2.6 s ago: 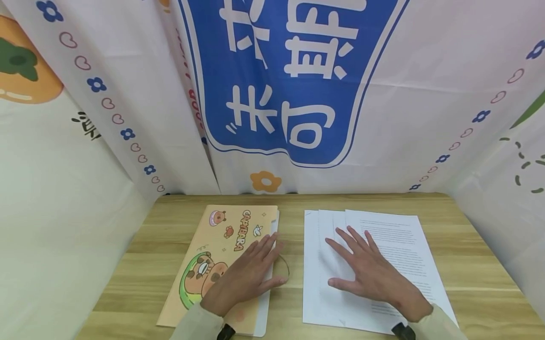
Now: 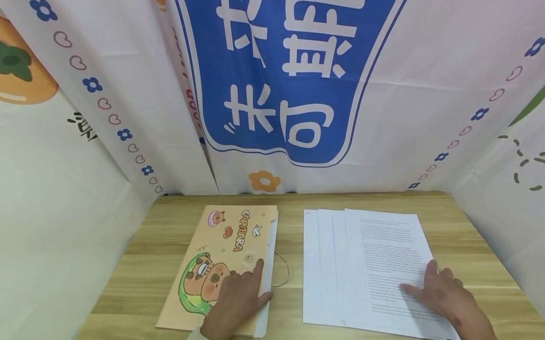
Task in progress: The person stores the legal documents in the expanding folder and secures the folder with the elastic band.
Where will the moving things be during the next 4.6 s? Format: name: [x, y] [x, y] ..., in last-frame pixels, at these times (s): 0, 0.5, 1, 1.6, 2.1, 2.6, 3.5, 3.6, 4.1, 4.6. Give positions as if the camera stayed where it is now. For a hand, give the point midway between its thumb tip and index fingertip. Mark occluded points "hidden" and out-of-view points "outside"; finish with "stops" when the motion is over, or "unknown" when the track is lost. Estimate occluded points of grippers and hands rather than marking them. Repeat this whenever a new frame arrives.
white printed document: [393, 268] [393, 268] [393, 268] [393, 268] [393, 268] [388, 268] [386, 263] [385, 261] [374, 257] [347, 258]
left hand: [259, 279] [257, 280] [257, 279] [255, 280] [253, 279] [249, 272] [235, 259] [233, 258] [225, 254] [217, 250]
right hand: [409, 277] [409, 280] [407, 276] [407, 275] [407, 274] [412, 267] [416, 258] [413, 257] [401, 254] [375, 251]

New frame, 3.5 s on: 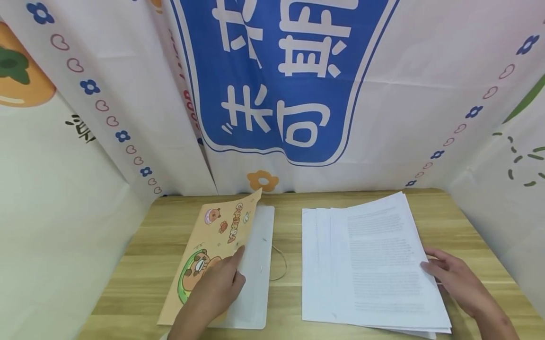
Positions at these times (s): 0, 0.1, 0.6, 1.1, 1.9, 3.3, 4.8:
white printed document: [383, 261] [382, 258] [371, 255] [344, 256] [316, 258] [290, 254] [268, 259]
left hand: [234, 258] [232, 257] [223, 253] [215, 249] stops
right hand: [413, 255] [410, 254] [398, 251] [373, 248] [342, 241] [312, 237] [289, 253]

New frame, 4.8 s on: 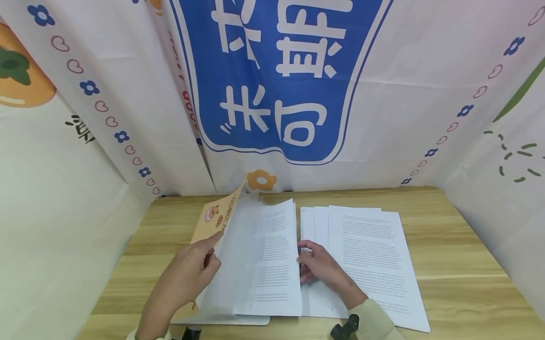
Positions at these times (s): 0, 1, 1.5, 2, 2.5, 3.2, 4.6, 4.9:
white printed document: [267, 257] [255, 257] [251, 258] [246, 258] stops
right hand: [287, 251] [273, 254] [266, 255] [261, 256] [259, 256] [259, 257] [376, 254] [389, 262]

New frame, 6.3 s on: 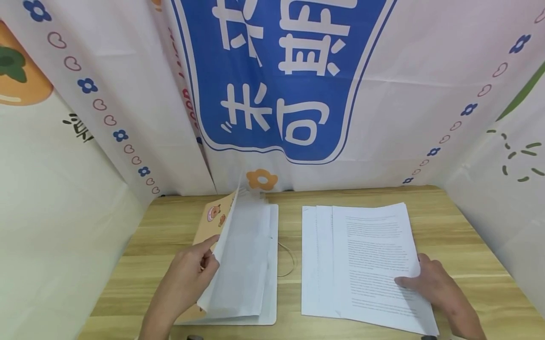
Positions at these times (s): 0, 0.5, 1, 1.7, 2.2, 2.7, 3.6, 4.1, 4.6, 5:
white printed document: [379, 263] [380, 264] [381, 263] [374, 252] [341, 259] [325, 256] [305, 247] [294, 241] [290, 240] [280, 244]
right hand: [396, 267] [402, 263] [408, 265] [402, 256] [370, 249] [351, 238] [331, 230] [320, 229] [318, 228] [309, 234]

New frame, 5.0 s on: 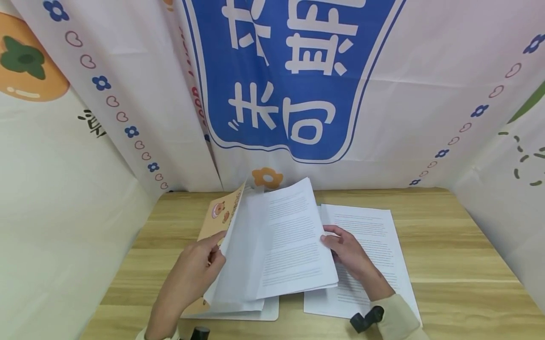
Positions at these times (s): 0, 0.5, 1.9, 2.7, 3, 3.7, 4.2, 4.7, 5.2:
white printed document: [284, 242] [273, 246] [255, 251] [249, 253] [247, 253] stops
right hand: [313, 232] [302, 240] [275, 250] [263, 251] [261, 253] [258, 256] [260, 257] [277, 257] [333, 252]

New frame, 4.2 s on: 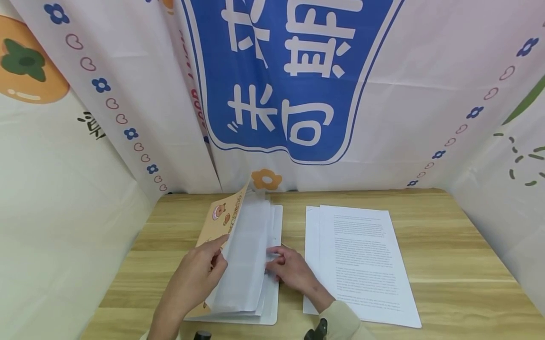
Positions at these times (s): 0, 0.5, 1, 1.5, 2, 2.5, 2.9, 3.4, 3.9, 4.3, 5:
white printed document: [364, 262] [364, 262] [364, 262] [364, 262] [364, 260] [366, 260] [366, 261] [366, 261] [366, 258] [367, 258] [374, 256]
right hand: [259, 258] [276, 258] [332, 252] [370, 259] [374, 260] [387, 255] [396, 256] stops

